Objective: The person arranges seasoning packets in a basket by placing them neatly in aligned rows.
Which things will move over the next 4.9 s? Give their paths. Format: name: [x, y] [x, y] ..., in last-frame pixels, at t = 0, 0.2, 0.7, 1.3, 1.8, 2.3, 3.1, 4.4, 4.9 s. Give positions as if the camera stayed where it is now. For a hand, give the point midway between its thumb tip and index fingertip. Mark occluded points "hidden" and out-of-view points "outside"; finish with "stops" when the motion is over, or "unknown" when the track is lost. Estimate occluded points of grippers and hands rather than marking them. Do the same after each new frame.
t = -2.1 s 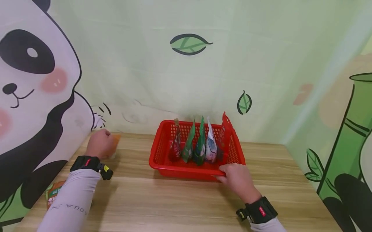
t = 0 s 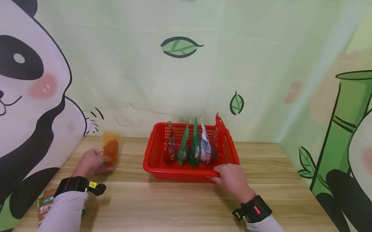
clear packet of orange seasoning: [110, 149] [117, 153] [127, 151] [169, 162] [181, 163] [184, 167] [192, 165] [181, 158] [177, 156]
left hand: [113, 156] [121, 157] [132, 154] [169, 166] [181, 167] [184, 168] [189, 170] [191, 158] [178, 159]
right hand: [209, 172] [209, 172] [208, 172] [204, 173] [205, 172] [204, 172] [190, 168] [181, 167] [178, 172]

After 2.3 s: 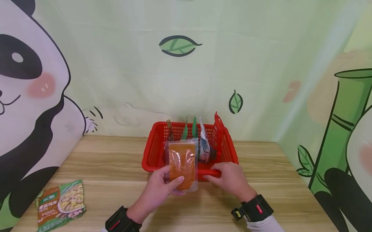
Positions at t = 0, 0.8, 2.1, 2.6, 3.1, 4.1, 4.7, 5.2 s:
clear packet of orange seasoning: [183, 166] [190, 164] [180, 156] [176, 155] [163, 161] [156, 146] [157, 137] [161, 138]
left hand: [182, 167] [187, 168] [189, 157] [177, 158] [163, 156] [155, 138] [158, 131] [161, 133]
right hand: [203, 171] [188, 167] [180, 166] [177, 171] [201, 169] [206, 171] stops

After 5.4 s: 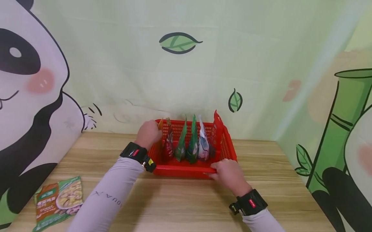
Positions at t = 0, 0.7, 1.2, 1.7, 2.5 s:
left hand: [160, 132] [160, 134] [159, 136] [158, 138] [131, 153]

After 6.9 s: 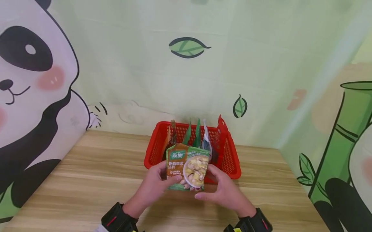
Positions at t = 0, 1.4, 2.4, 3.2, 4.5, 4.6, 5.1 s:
green and brown soup mix packet: [188, 168] [195, 159] [184, 157] [171, 163] [162, 147] [160, 142] [158, 133]
left hand: [180, 165] [189, 158] [186, 158] [171, 157] [161, 139] [159, 135] [160, 126]
right hand: [193, 173] [190, 164] [176, 174] [202, 170] stops

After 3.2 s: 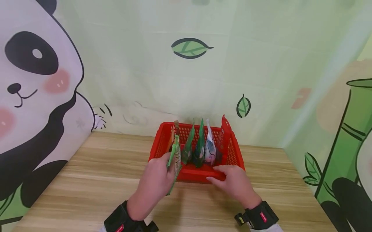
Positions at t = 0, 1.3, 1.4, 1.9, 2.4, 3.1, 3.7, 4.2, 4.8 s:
green and brown soup mix packet: [175, 163] [166, 147] [163, 143] [162, 134] [164, 140] [166, 143] stops
left hand: [175, 157] [165, 140] [163, 135] [164, 127] [165, 133] [167, 138] [168, 140] [163, 141] [160, 145]

